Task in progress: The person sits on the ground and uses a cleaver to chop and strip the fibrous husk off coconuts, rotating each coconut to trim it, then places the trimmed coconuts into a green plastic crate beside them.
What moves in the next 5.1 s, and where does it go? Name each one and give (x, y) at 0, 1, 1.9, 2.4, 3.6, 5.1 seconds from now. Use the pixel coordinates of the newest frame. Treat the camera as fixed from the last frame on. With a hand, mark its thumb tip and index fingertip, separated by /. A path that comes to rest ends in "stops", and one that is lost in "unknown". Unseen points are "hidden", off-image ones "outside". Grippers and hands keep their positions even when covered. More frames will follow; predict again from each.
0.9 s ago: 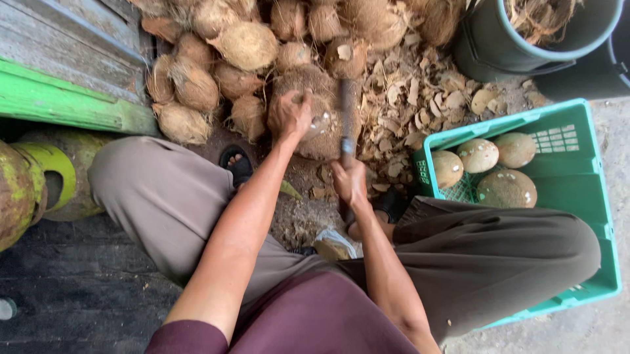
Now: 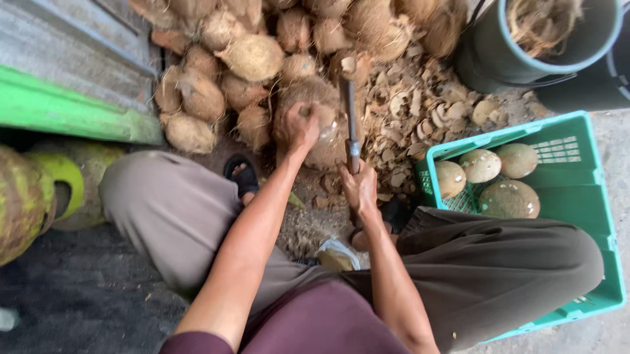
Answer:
cleaver with dark blade and wooden handle: (351, 136) (328, 147) (338, 145) (348, 138) (332, 143) (334, 142)
partly shelled brown coconut: (315, 122) (295, 134) (304, 129) (310, 125) (297, 128) (298, 129)
left hand: (314, 104)/(305, 114) (289, 109)/(283, 106) (303, 101)/(298, 113) (311, 107)/(298, 110) (295, 99)/(292, 104) (297, 104)/(292, 105)
right hand: (339, 164)/(343, 175) (317, 171)/(322, 181) (332, 164)/(340, 178) (336, 165)/(341, 177) (326, 165)/(331, 177) (328, 160)/(332, 173)

